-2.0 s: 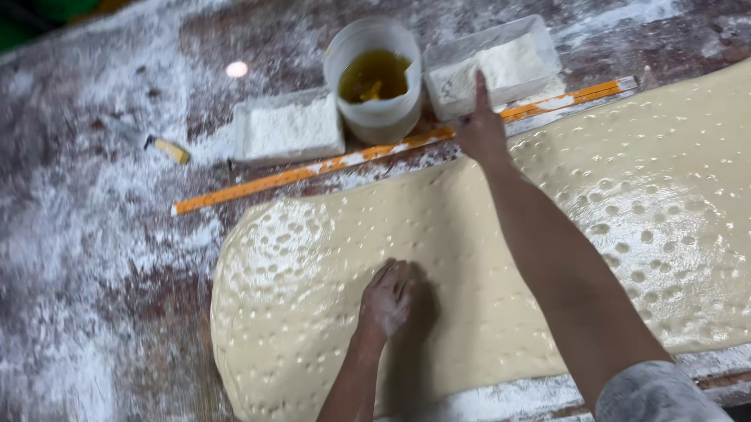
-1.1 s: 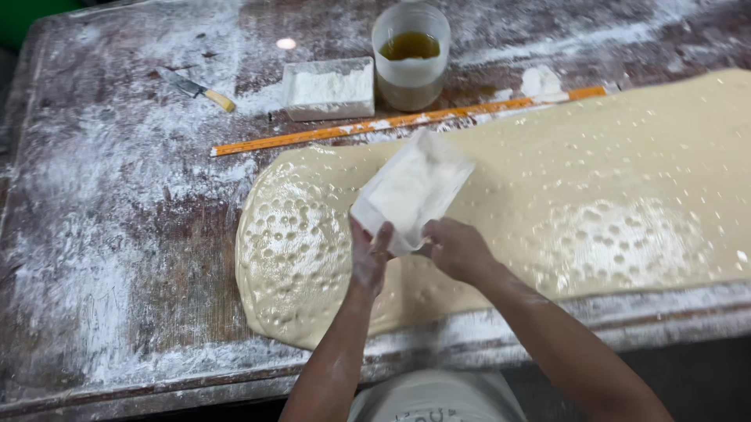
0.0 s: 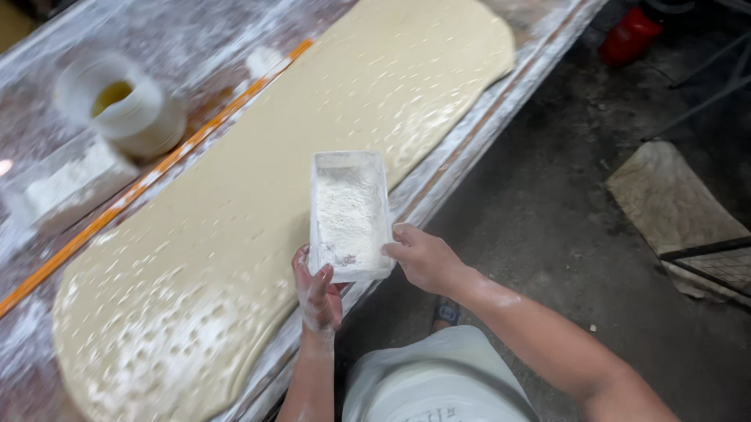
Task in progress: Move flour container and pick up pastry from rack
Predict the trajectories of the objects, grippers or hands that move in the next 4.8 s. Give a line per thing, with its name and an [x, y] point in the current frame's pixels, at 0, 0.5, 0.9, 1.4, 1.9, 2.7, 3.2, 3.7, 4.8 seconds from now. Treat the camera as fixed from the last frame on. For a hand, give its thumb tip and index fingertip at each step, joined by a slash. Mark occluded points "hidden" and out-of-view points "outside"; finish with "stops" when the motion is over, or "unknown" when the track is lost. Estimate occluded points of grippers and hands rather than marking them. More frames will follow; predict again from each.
rectangular plastic flour container: [350, 216] [475, 188] [502, 147] [507, 102] [487, 55] outside [416, 59] [382, 119] [435, 51]
left hand: [333, 264]/[308, 250] [470, 210]/[465, 183] [497, 168]/[487, 136] [504, 96]/[491, 73] [465, 68]/[444, 70] [489, 59]/[476, 57] [441, 63]/[427, 70] [427, 82]/[386, 102] [451, 58]/[412, 61]
right hand: [403, 257]/[387, 258] [586, 167]/[581, 138] [582, 159]/[577, 146] [546, 112]/[561, 79] [527, 43]/[529, 31] outside [496, 3]/outside [464, 34]/[435, 36] [499, 11]/[489, 6]

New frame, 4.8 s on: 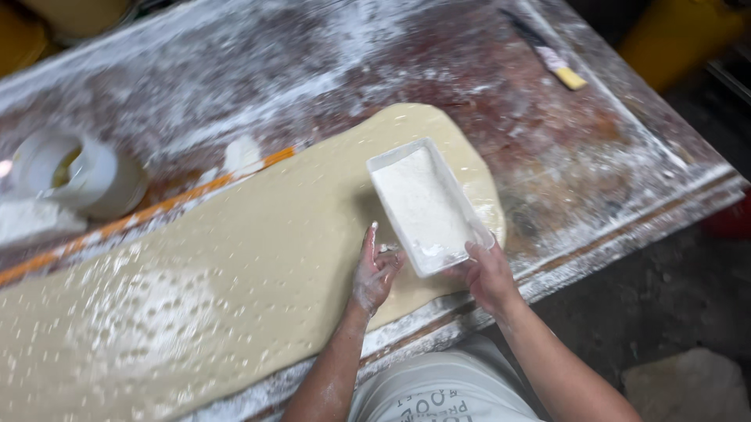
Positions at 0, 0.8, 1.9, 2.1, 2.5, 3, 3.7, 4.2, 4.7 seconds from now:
rectangular plastic flour container: [429, 206] [440, 38] [440, 38] [440, 38] [440, 38] [440, 38] hidden hidden hidden
left hand: [404, 261]/[372, 233] [414, 241]/[396, 224] [414, 274]/[395, 252] [376, 290]/[359, 269] [171, 339]/[108, 338] outside outside outside outside
right hand: [469, 248]/[471, 225] [560, 174]/[564, 176] [428, 222]/[422, 217] [400, 251]/[394, 245] [309, 331]/[307, 322] [276, 368]/[276, 358] [331, 371]/[330, 357] [344, 371]/[340, 359] [343, 373]/[343, 363]

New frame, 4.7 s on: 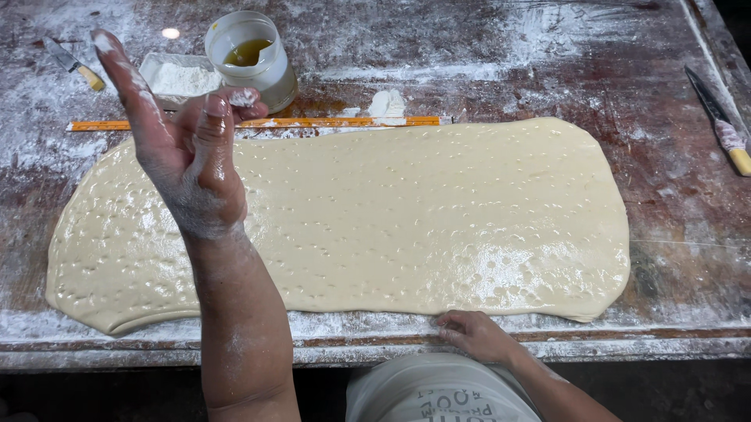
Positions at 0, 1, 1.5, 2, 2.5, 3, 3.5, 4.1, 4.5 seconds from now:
left hand: [216, 107]/[106, 61] [145, 76]/[24, 30] [153, 79]/[33, 39] [151, 77]/[44, 40] [158, 82]/[50, 48] [158, 87]/[59, 53] [171, 94]/[78, 59] [389, 268]/[372, 243] [386, 302]/[369, 278]

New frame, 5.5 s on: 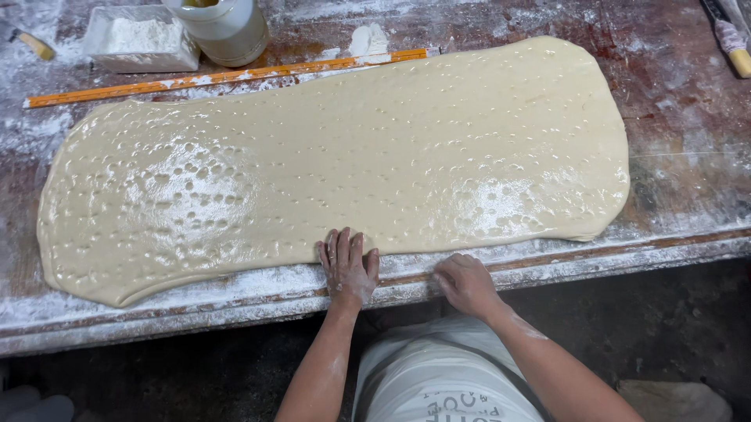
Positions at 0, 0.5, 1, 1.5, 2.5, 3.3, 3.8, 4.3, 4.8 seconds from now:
left hand: [378, 257]/[361, 241] [381, 255]/[342, 242] [374, 261]/[342, 253] [371, 261]/[341, 252] [373, 263]/[342, 254] [388, 272]/[366, 260] [575, 318]/[578, 311] [646, 389]/[640, 381] [736, 369]/[727, 361]
right hand: [438, 283]/[436, 278] [496, 269]/[494, 265] [489, 268]/[494, 267] [486, 268]/[493, 266] [485, 268]/[494, 265] [580, 281]/[572, 273] [617, 375]/[608, 370] outside outside

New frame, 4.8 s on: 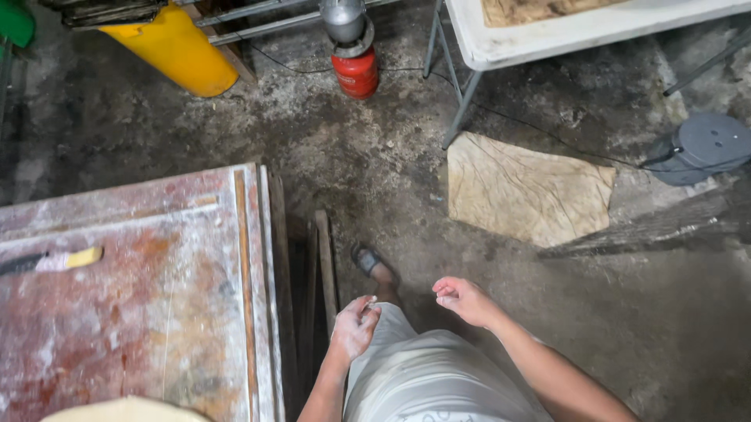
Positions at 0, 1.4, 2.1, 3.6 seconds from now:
left hand: [378, 316]/[376, 307] outside outside outside
right hand: [441, 308]/[437, 298] outside outside outside

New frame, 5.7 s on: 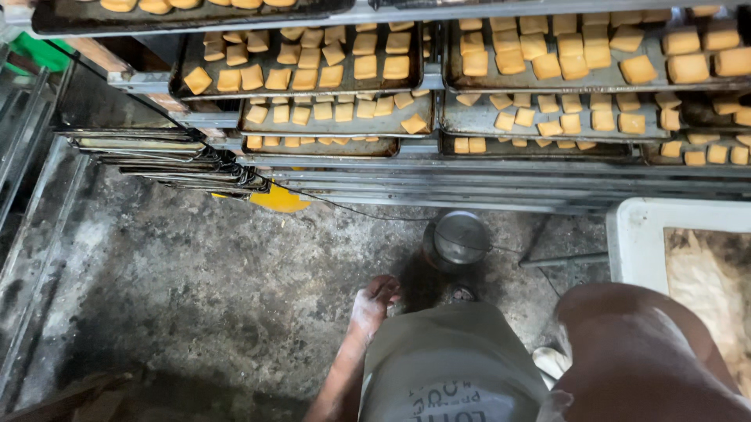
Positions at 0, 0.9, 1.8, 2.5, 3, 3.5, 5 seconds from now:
left hand: [393, 291]/[397, 286] [396, 287]/[401, 284] [392, 273]/[396, 271] [377, 261]/[379, 267] [364, 279]/[368, 275] [353, 290]/[359, 288] [455, 342]/[457, 333]
right hand: [603, 407]/[590, 387] [588, 346]/[569, 359] [413, 304]/[412, 295] [425, 299]/[429, 295] [415, 314]/[412, 308] [411, 306]/[414, 301] [500, 351]/[505, 342]

